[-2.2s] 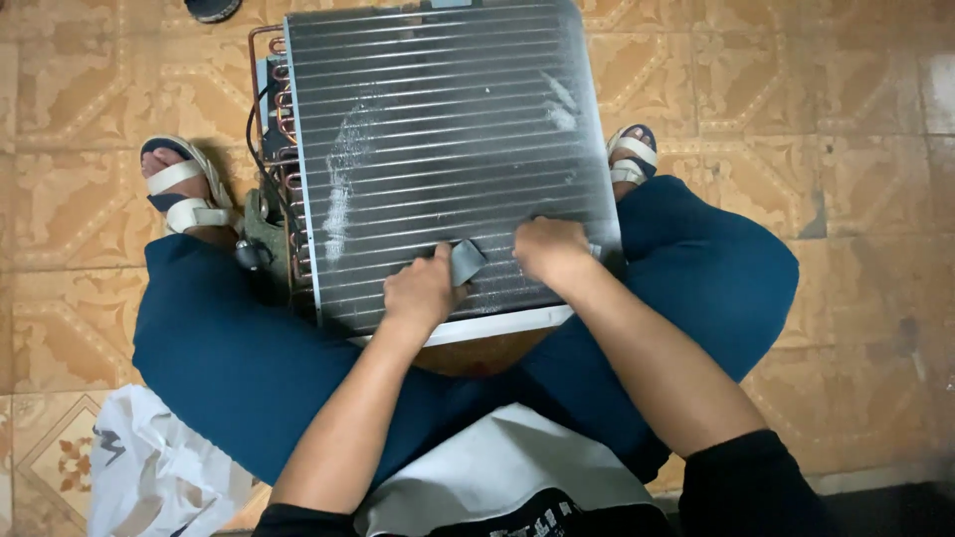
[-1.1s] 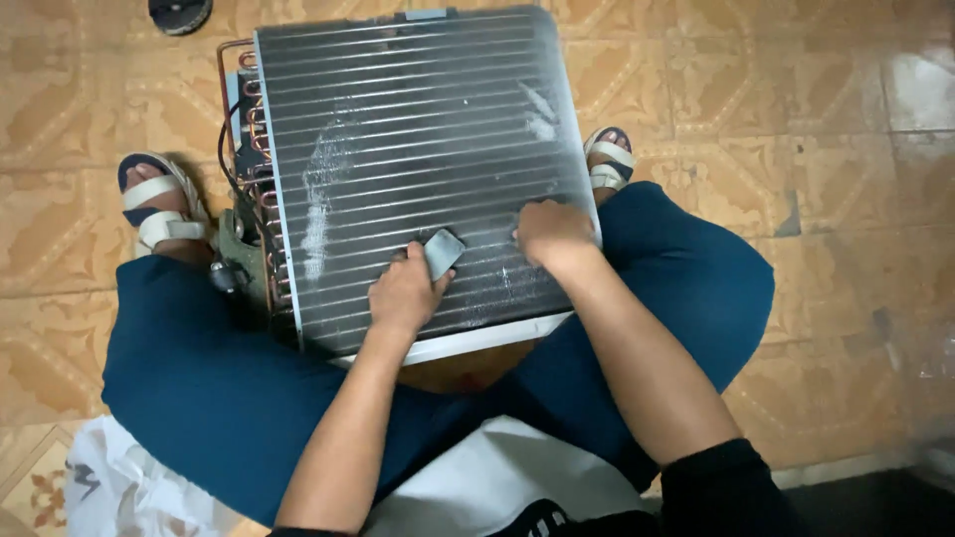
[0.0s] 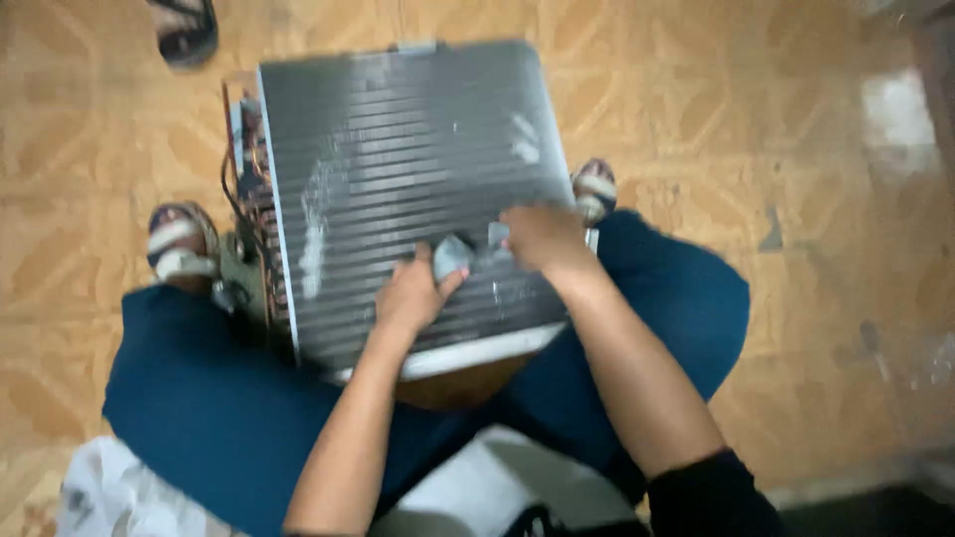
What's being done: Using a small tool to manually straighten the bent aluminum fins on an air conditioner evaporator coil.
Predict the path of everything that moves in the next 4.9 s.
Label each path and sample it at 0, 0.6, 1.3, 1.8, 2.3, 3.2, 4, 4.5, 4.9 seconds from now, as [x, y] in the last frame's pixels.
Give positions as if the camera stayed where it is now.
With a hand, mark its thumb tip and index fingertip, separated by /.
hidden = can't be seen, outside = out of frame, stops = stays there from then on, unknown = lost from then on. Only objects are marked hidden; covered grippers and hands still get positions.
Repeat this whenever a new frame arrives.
small gray metal fin tool: [449, 261] [474, 273] [488, 281] [482, 288] [484, 284] [487, 283] [480, 276] [485, 276] [486, 282]
long gray metal fin tool: [534, 236] [564, 251] [562, 258] [550, 258] [542, 258] [571, 257] [552, 224] [547, 253] [544, 263]
left hand: [461, 271]/[425, 259] [478, 292]/[456, 276] [490, 294]/[487, 291] [489, 300]/[482, 299] [497, 295]/[487, 297] [499, 295]/[485, 298] [498, 284]/[477, 286] [491, 285]/[479, 284] [490, 295]/[481, 292]
right hand: [511, 239]/[507, 240] [557, 252]/[543, 251] [528, 265]/[541, 261] [522, 270]/[539, 260] [511, 279]/[530, 280] [530, 278]/[543, 267] [498, 231]/[531, 235] [526, 265]/[540, 258] [522, 270]/[538, 270]

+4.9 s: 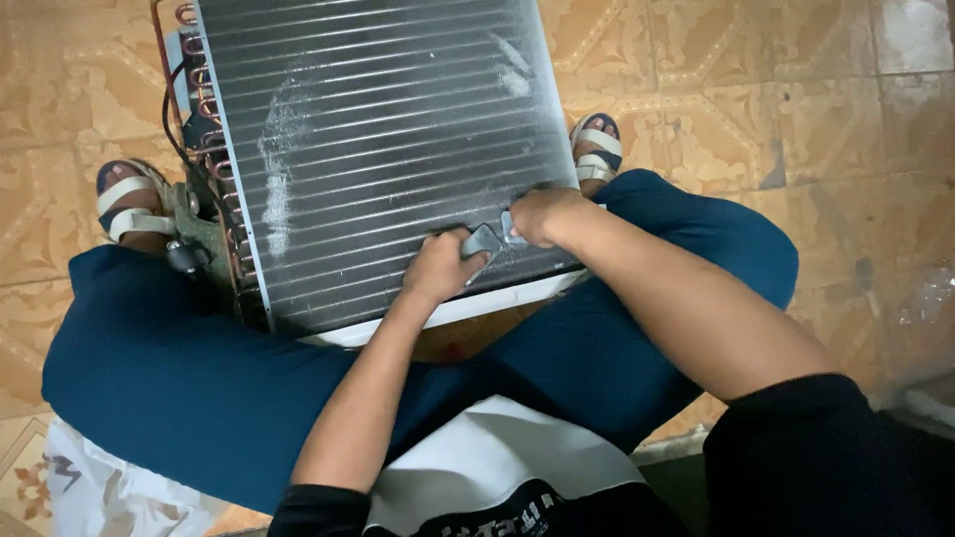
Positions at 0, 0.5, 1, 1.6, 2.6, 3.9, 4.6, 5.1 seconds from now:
small gray metal fin tool: [477, 243] [482, 243] [482, 243] [485, 245] [438, 249] [461, 265] [468, 266] [470, 266]
long gray metal fin tool: [537, 222] [536, 226] [536, 228] [537, 230] [566, 202] [529, 251] stops
left hand: [482, 257]/[472, 254] [485, 261]/[476, 249] [484, 261]/[475, 249] [488, 256]/[485, 251] [430, 268]/[432, 258] [466, 284]/[451, 262] [475, 281]/[461, 266] [475, 280]/[463, 263]
right hand: [514, 231]/[531, 230] [515, 236]/[529, 234] [521, 237]/[530, 240] [528, 241]/[523, 248] [540, 193]/[532, 175] [499, 258]/[521, 259] stops

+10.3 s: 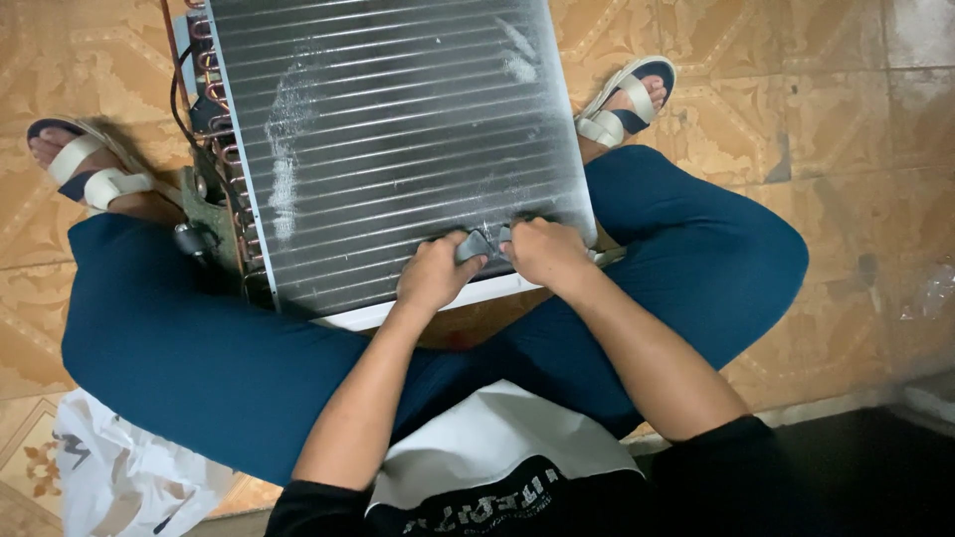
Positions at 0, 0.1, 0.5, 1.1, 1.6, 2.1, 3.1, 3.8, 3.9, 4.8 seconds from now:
small gray metal fin tool: [470, 246] [470, 246] [471, 248] [472, 252] [477, 252] [464, 245] [470, 251] [454, 230] [455, 234] [470, 244]
long gray metal fin tool: [534, 245] [535, 245] [532, 245] [529, 246] [526, 248] [523, 240] [526, 245] [517, 230] [523, 231] [523, 245]
left hand: [479, 266]/[470, 249] [477, 266]/[469, 249] [480, 265]/[471, 249] [478, 270]/[469, 252] [481, 273]/[473, 257] [475, 259]/[465, 244] [477, 270]/[467, 249] [476, 241]/[462, 225] [472, 246]/[461, 228] [478, 263]/[464, 244]
right hand: [511, 244]/[524, 244] [510, 244]/[522, 245] [508, 245]/[521, 243] [505, 246]/[519, 244] [506, 249]/[518, 261] [501, 239]/[511, 235] [507, 243]/[517, 249] [495, 229]/[506, 226] [500, 227]/[514, 227] [511, 242]/[513, 244]

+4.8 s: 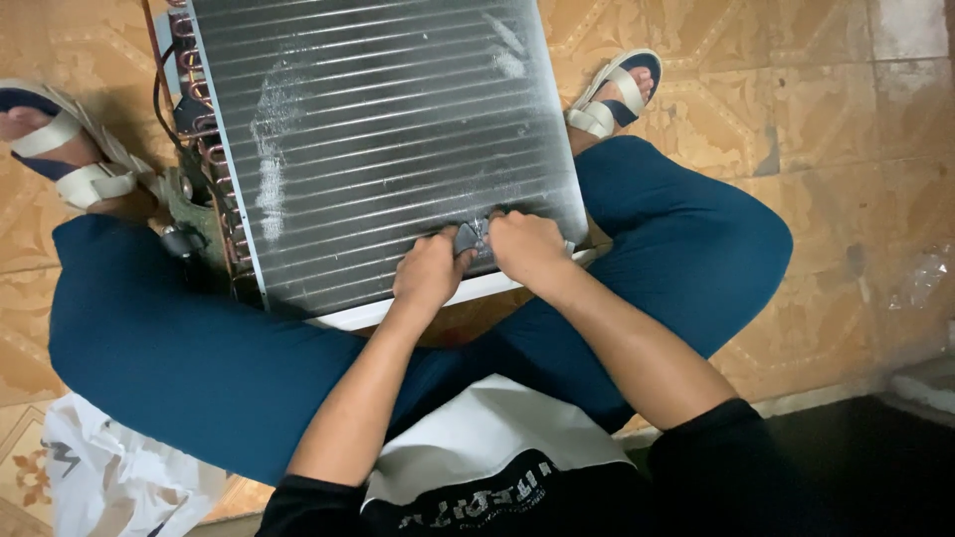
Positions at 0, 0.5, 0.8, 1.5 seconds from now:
right hand: [504, 236]/[506, 238] [489, 230]/[500, 226] [499, 222]/[511, 212] [493, 236]/[504, 214]

